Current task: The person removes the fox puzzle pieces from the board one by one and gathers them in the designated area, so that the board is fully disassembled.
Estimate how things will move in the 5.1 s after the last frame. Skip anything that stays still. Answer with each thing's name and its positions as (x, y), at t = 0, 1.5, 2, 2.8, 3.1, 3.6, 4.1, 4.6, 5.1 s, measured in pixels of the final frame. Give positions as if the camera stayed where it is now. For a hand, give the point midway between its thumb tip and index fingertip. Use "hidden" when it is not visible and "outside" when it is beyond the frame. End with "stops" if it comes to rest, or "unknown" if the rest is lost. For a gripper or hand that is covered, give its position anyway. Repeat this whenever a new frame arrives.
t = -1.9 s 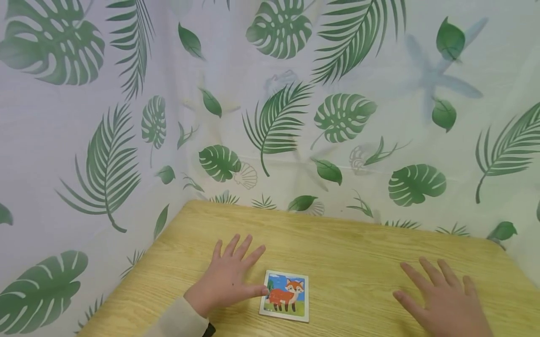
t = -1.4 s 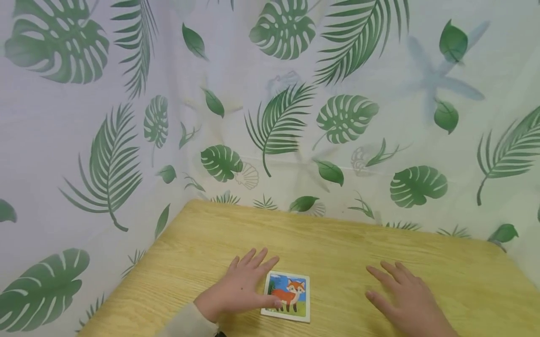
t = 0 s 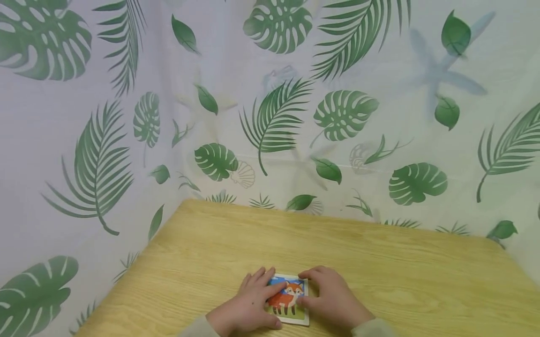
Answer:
fox face corner puzzle piece: (298, 286) (298, 284) (298, 284) (298, 282) (300, 281) (315, 278) (344, 280) (368, 282) (378, 289)
right hand: (302, 278) (302, 281) (302, 277) (305, 271) (308, 269) (321, 265) (346, 265) (368, 265) (376, 269)

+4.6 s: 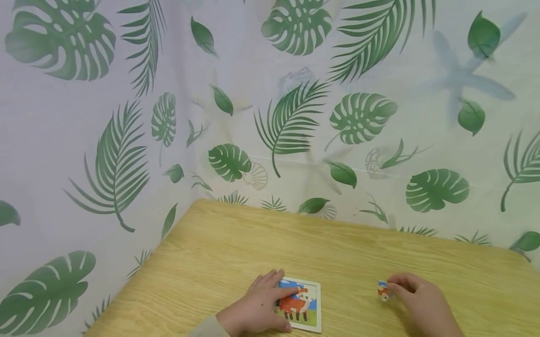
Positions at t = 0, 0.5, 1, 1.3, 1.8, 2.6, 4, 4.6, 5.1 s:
fox face corner puzzle piece: (384, 290) (394, 298) (398, 302) (398, 302) (398, 302) (398, 302) hidden (399, 303) (399, 303)
right hand: (383, 272) (392, 277) (392, 282) (393, 282) (394, 283) (393, 284) (366, 275) (337, 277) (315, 278)

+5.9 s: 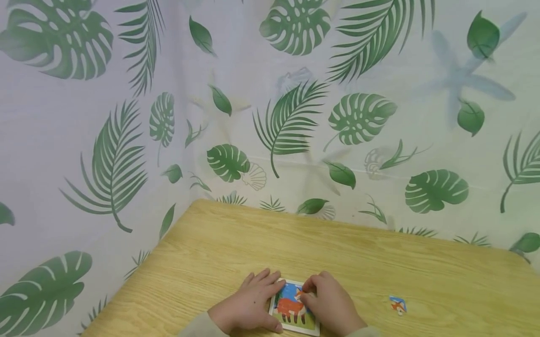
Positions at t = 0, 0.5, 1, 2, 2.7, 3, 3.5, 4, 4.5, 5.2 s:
blue sky and fox ear puzzle piece: (294, 290) (293, 288) (293, 287) (295, 285) (307, 282) (315, 283) (346, 284) (362, 286) (369, 294) (371, 296)
right hand: (307, 283) (307, 281) (305, 277) (307, 275) (319, 269) (327, 270) (354, 272) (368, 275) (374, 278) (374, 281)

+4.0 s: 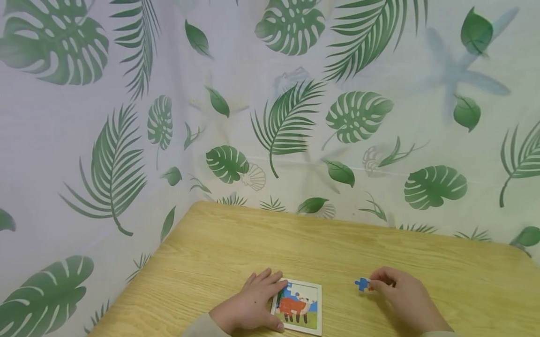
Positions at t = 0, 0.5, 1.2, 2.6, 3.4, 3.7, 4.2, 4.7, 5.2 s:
blue sky and fox ear puzzle piece: (363, 284) (370, 292) (372, 293) (370, 293) hidden hidden (372, 294) stops
right hand: (369, 273) (375, 276) (375, 279) (374, 277) (350, 268) (328, 272) (302, 277) (297, 281) (297, 283)

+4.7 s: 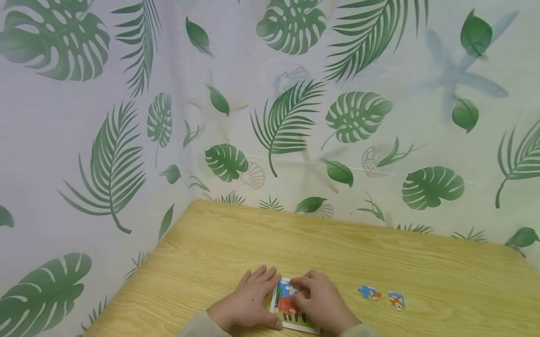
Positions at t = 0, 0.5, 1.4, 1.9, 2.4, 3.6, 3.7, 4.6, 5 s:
sky and treetop corner puzzle piece: (284, 286) (284, 286) (283, 285) (284, 285) (285, 284) (309, 283) (315, 282) (344, 287) (344, 287)
right hand: (296, 280) (296, 281) (293, 279) (292, 277) (293, 277) (319, 269) (324, 268) (347, 272) (347, 272)

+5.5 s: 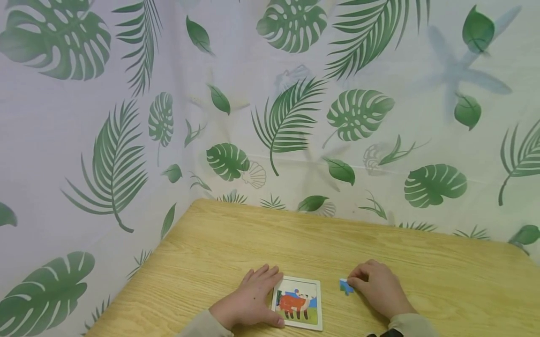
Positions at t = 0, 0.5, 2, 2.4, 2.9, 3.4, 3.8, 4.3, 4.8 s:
fox chest edge puzzle piece: (310, 301) (310, 301) (310, 301) (310, 301) (310, 302) (311, 302) (309, 300) (311, 300) (330, 304)
right hand: (349, 271) (349, 272) (337, 271) (322, 286) (315, 292) (316, 291) (318, 288) (321, 284) (339, 290)

